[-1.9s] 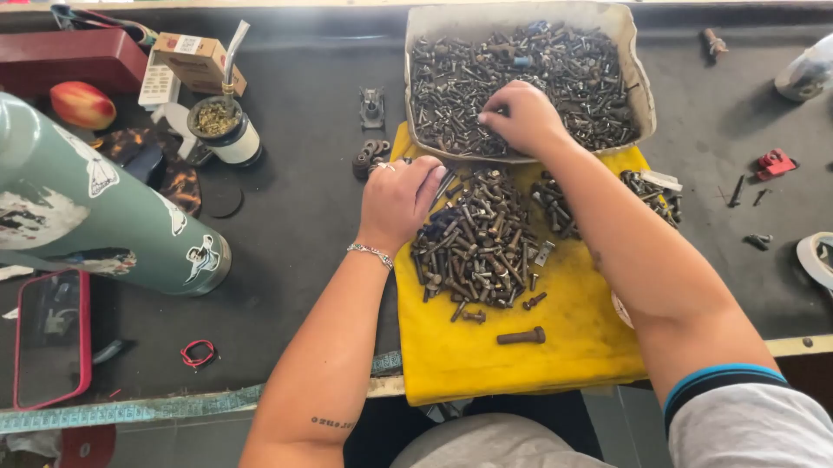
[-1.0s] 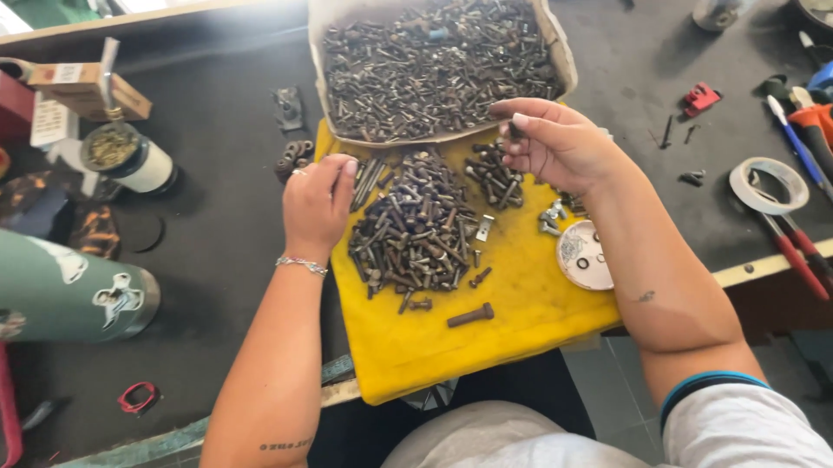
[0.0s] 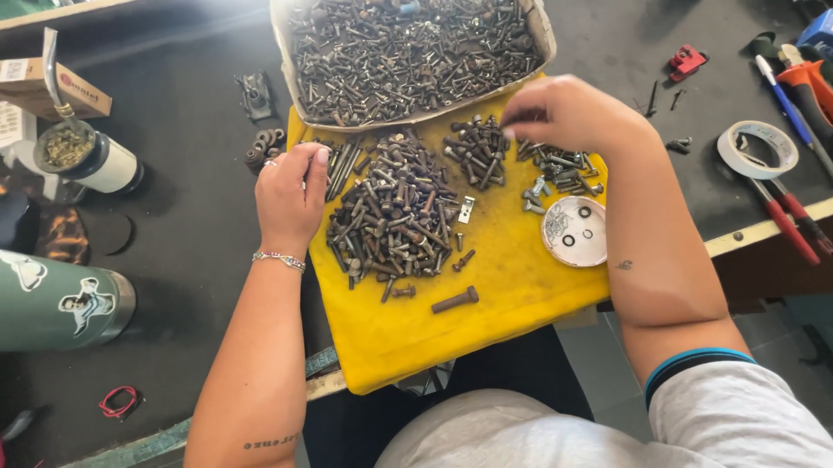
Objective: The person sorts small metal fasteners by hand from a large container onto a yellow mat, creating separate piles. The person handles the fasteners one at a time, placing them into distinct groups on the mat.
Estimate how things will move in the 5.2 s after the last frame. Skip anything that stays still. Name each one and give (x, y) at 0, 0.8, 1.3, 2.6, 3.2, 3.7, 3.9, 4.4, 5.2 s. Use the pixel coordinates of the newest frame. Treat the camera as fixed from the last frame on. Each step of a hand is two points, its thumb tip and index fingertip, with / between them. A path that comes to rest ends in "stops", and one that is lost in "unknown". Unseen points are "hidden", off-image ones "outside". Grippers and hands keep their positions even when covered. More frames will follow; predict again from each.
left hand: (321, 154)/(327, 158) (331, 158)/(334, 165) (344, 159)/(337, 125) (354, 168)/(340, 130) (350, 167)/(340, 128) (347, 174)/(344, 142) (347, 171)/(345, 144) (343, 165)/(347, 147) (337, 169)/(342, 154)
right hand: (508, 133)/(504, 127) (520, 94)/(512, 83) (528, 92)/(512, 86) (523, 102)/(517, 87) (518, 108)/(517, 86) (521, 102)/(516, 95) (520, 101)/(517, 94) (514, 106)/(514, 87) (508, 109)/(497, 93)

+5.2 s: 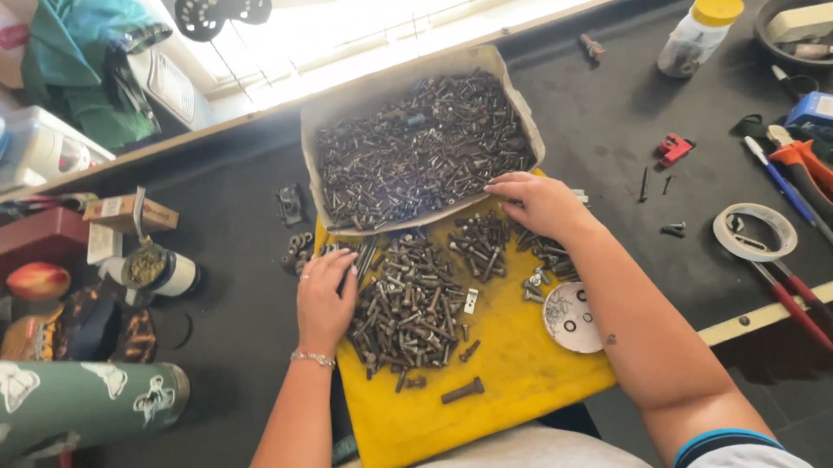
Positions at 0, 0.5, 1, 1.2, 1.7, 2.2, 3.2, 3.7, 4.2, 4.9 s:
left hand: (353, 268)/(357, 255) (347, 264)/(348, 246) (366, 245)/(356, 214) (362, 245)/(356, 225) (359, 238)/(357, 225) stops
right hand: (502, 205)/(492, 191) (502, 203)/(488, 189) (501, 208)/(487, 189) (498, 211)/(484, 187) (450, 193)/(442, 174) (430, 195)/(421, 187) (401, 210)/(391, 200) (397, 220)/(389, 208) (401, 213)/(401, 204) (470, 216)/(472, 206)

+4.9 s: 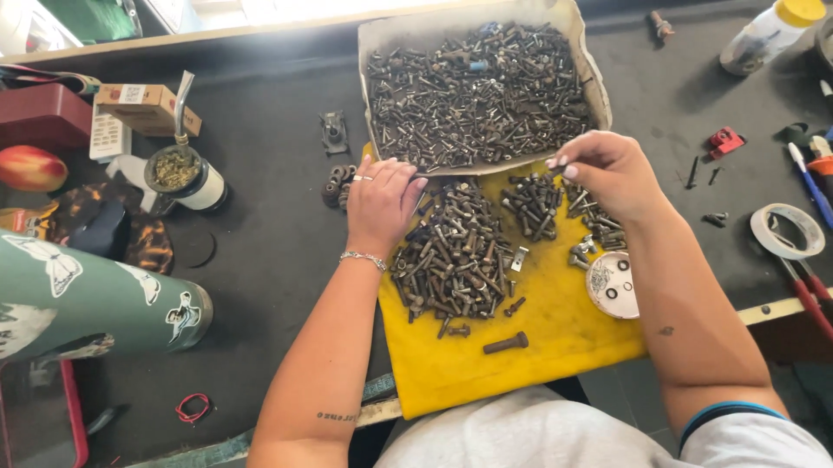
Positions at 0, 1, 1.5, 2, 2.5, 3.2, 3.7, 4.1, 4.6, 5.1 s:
dark steel bolt: (556, 170) (635, 169) (680, 168) (606, 178) (600, 187) (600, 181) hidden hidden hidden hidden
dark steel bolt: hidden hidden hidden hidden hidden hidden hidden hidden (526, 99) (573, 179)
right hand: (552, 171)/(556, 162) (642, 169)/(640, 163) (689, 168)/(688, 162) (608, 186)/(608, 177) (602, 197)/(603, 185) (603, 188)/(605, 176) (595, 157)/(588, 153) (525, 106)/(515, 95) (525, 101)/(525, 100) (586, 178)/(582, 179)

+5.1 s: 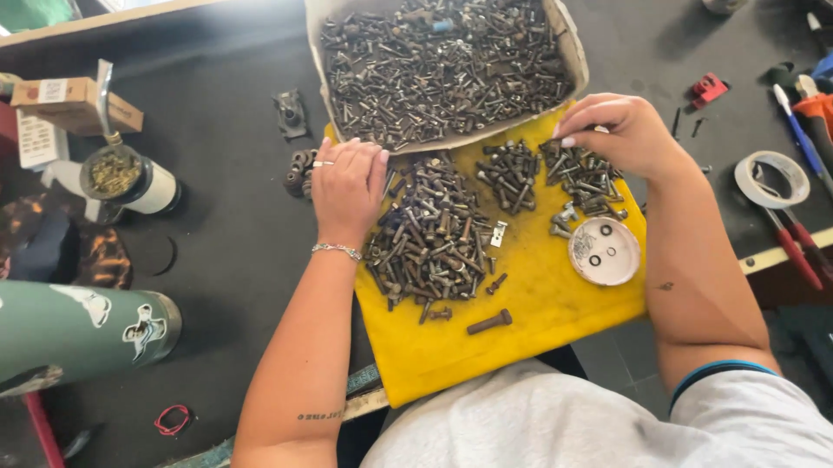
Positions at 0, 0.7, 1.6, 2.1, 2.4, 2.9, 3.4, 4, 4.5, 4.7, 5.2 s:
dark steel bolt: (549, 143) (588, 150) (587, 148) (483, 209) (466, 237) hidden hidden hidden hidden hidden hidden
right hand: (563, 141)/(559, 142) (594, 153)/(592, 151) (595, 148)/(588, 144) (491, 206)/(488, 201) (470, 240)/(466, 232) (486, 212)/(478, 202) (562, 117)/(558, 106) (532, 132)/(532, 117) (482, 113)/(473, 98) (479, 118)/(473, 104) (400, 92)/(395, 76)

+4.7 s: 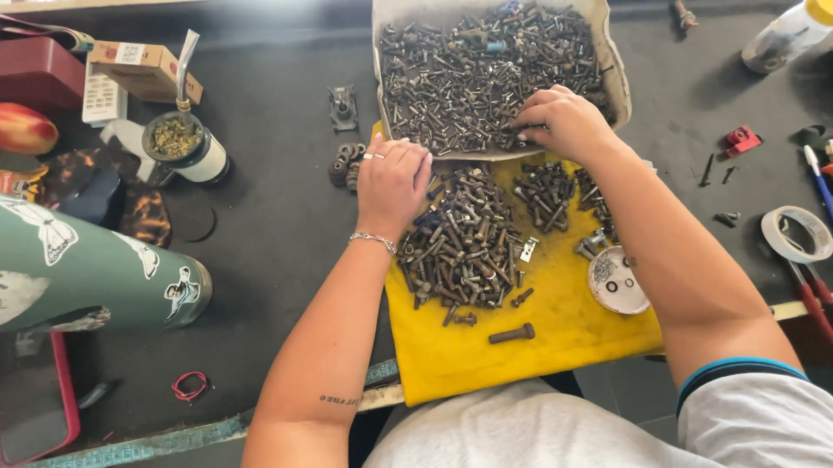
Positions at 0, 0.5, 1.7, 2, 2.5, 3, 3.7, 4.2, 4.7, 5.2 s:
small dark bolt: hidden hidden hidden hidden hidden (507, 80) (474, 203) hidden hidden hidden
left hand: (430, 156)/(427, 152) (438, 158)/(444, 153) (433, 177)/(451, 167) stops
right hand: (522, 138)/(518, 124) (458, 102)/(455, 86) (493, 115)/(486, 102) (534, 89)/(530, 75) (488, 87)/(486, 80) (506, 85)/(508, 81) (475, 205)/(470, 197) (490, 107)/(481, 103) (475, 94)/(470, 87) (476, 95)/(467, 89)

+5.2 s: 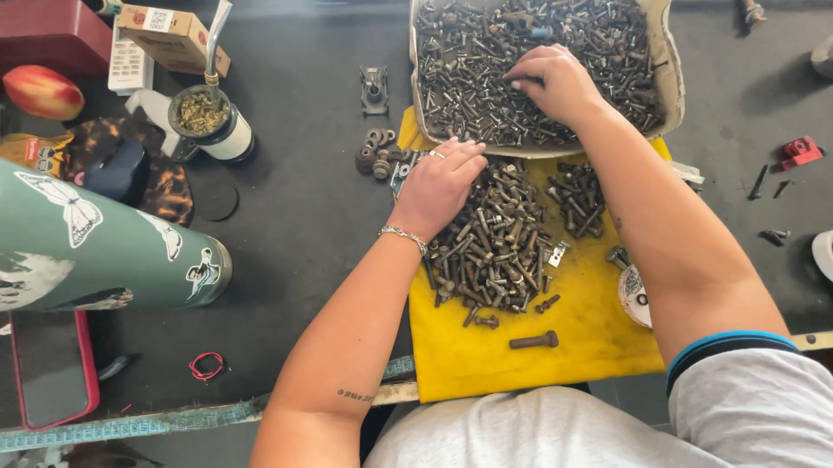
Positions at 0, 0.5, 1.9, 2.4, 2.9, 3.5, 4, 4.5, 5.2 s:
thin metal screw: hidden hidden hidden (614, 52) (619, 155) (690, 159) hidden hidden hidden
left hand: (469, 168)/(484, 162) (470, 168)/(484, 161) (467, 169)/(485, 162) (469, 169)/(485, 162) (469, 168)/(483, 163) (467, 170)/(483, 165) (467, 170)/(485, 162) (471, 170)/(492, 163) (462, 136)/(470, 126)
right hand: (515, 84)/(507, 77) (595, 38)/(589, 29) (601, 67)/(613, 62) (621, 53)/(617, 60) (632, 152)/(623, 150) (703, 164)/(693, 162) (661, 153)/(665, 128) (659, 156)/(659, 135) (659, 155)/(661, 139)

